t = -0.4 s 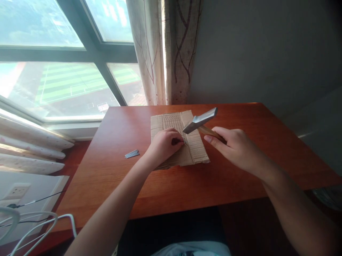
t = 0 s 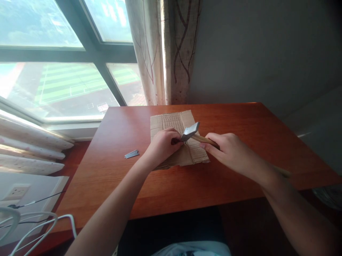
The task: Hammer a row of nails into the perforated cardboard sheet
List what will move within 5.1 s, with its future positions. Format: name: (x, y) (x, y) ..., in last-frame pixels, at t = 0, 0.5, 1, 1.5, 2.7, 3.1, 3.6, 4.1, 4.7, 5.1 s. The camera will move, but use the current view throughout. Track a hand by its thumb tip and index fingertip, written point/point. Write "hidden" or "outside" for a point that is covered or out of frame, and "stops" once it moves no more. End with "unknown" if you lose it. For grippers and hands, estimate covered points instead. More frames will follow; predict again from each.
hammer with wooden handle: (202, 139) (201, 140) (215, 130) (254, 112) (255, 114) (256, 114) (259, 116) (258, 116) (218, 130) (209, 132)
steel nail: hidden hidden hidden hidden (144, 144) (181, 137) (181, 139) stops
left hand: (180, 143)/(182, 145) (180, 143)/(183, 144) (181, 143)/(183, 144) (155, 141)/(160, 139) (144, 147)/(142, 146) (178, 139)/(179, 139) (179, 140)/(180, 139) (179, 141)/(180, 141) (179, 142)/(181, 142) (179, 142)/(182, 143)
right hand: (201, 145)/(213, 152) (201, 144)/(214, 152) (208, 135)/(219, 143) (240, 109)/(237, 127) (238, 114)/(238, 130) (238, 114)/(238, 130) (241, 114)/(241, 131) (239, 115)/(240, 131) (210, 135)/(217, 140) (205, 139)/(220, 148)

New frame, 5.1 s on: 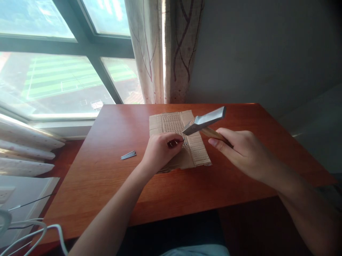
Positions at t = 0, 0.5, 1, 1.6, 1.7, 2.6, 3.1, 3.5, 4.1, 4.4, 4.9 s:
hammer with wooden handle: (213, 134) (206, 137) (203, 138) (201, 141) (202, 140) (233, 126) (256, 116) (262, 118) stops
left hand: (180, 144)/(183, 144) (180, 144)/(183, 145) (180, 144)/(182, 146) (179, 145)/(182, 146) (179, 145)/(181, 146) (178, 147)/(178, 143) (174, 136)/(172, 134) (134, 150)/(134, 151) (130, 157)/(130, 160) (131, 157)/(130, 158) (143, 154)/(142, 152)
right hand: (209, 141)/(224, 151) (206, 144)/(222, 153) (204, 145)/(219, 153) (202, 146)/(214, 155) (202, 146)/(214, 155) unknown

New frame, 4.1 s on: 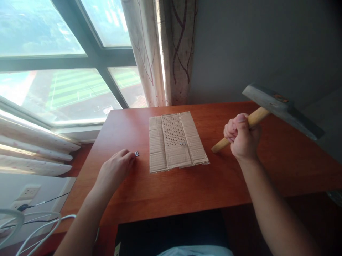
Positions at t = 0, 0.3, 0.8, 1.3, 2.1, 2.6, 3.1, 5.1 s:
hammer with wooden handle: (258, 115) (259, 116) (258, 117) (259, 116) (256, 119) (210, 141) (199, 138) hidden
steel nail: hidden hidden (144, 150) (177, 141) (179, 142) (179, 142) (179, 143) hidden
left hand: (134, 158)/(134, 160) (134, 158)/(134, 159) (144, 154)/(143, 152) (175, 142)/(176, 141) (176, 144)/(179, 144) (176, 144)/(178, 144) (175, 144)/(178, 145) (172, 146)/(177, 141)
right hand: (238, 114)/(240, 132) (238, 114)/(240, 131) (237, 115)/(240, 134) (238, 116)/(241, 132) (236, 117)/(238, 134) (203, 145)/(213, 151) (197, 143)/(212, 152) unknown

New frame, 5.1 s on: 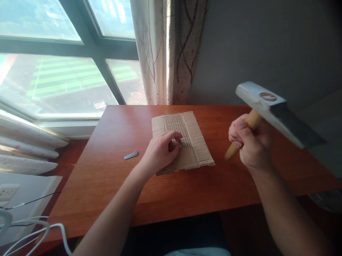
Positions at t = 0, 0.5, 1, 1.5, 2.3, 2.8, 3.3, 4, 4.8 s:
hammer with wooden handle: hidden (262, 125) (267, 120) (269, 119) (273, 122) (273, 122) (254, 121) (210, 133) (204, 137)
left hand: (176, 147)/(181, 142) (159, 132)/(160, 128) (131, 156)/(130, 156) (131, 158)/(129, 161) (177, 143)/(178, 144) (177, 144)/(179, 144) (177, 145)/(179, 145) (178, 145)/(180, 146) (179, 145)/(181, 147)

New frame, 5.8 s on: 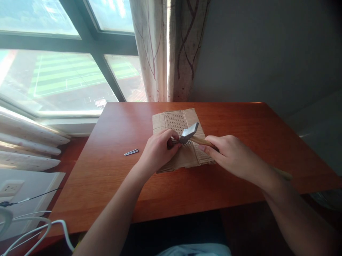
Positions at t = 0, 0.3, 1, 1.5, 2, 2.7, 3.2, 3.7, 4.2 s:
hammer with wooden handle: (201, 142) (200, 142) (259, 122) (259, 119) (272, 120) (263, 121) (270, 122) (268, 123) (220, 131)
steel nail: hidden hidden hidden hidden hidden (156, 145) (177, 141) stops
left hand: (177, 146)/(178, 142) (177, 146)/(176, 140) (176, 145)/(179, 141) (149, 134)/(149, 131) (133, 154)/(133, 154) (155, 147)/(152, 144) (174, 142)/(175, 142) stops
right hand: (201, 145)/(211, 155) (200, 147)/(210, 156) (241, 118)/(241, 136) (241, 118)/(243, 134) (251, 117)/(250, 135) (245, 119)/(243, 137) (252, 119)/(247, 138) (249, 121)/(246, 139) (209, 135)/(216, 141)

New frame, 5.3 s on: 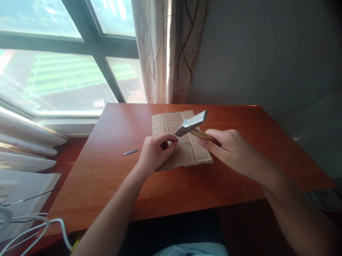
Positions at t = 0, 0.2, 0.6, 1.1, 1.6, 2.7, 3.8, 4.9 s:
hammer with wooden handle: (201, 134) (198, 137) (200, 137) (197, 142) (195, 142) (246, 119) (259, 123) (260, 124)
steel nail: hidden hidden hidden hidden hidden (131, 153) (135, 151) (177, 140)
left hand: (174, 144)/(176, 143) (174, 144)/(176, 143) (175, 143)/(177, 145) (174, 144)/(177, 145) (173, 145)/(176, 140) (172, 143)/(175, 138) (133, 152)/(132, 155) (172, 144)/(173, 143)
right hand: (198, 142)/(212, 152) (197, 144)/(210, 153) (197, 144)/(210, 153) (195, 147)/(208, 156) (194, 147)/(207, 156) (230, 122)/(231, 136) (243, 124)/(239, 138) (244, 124)/(239, 139)

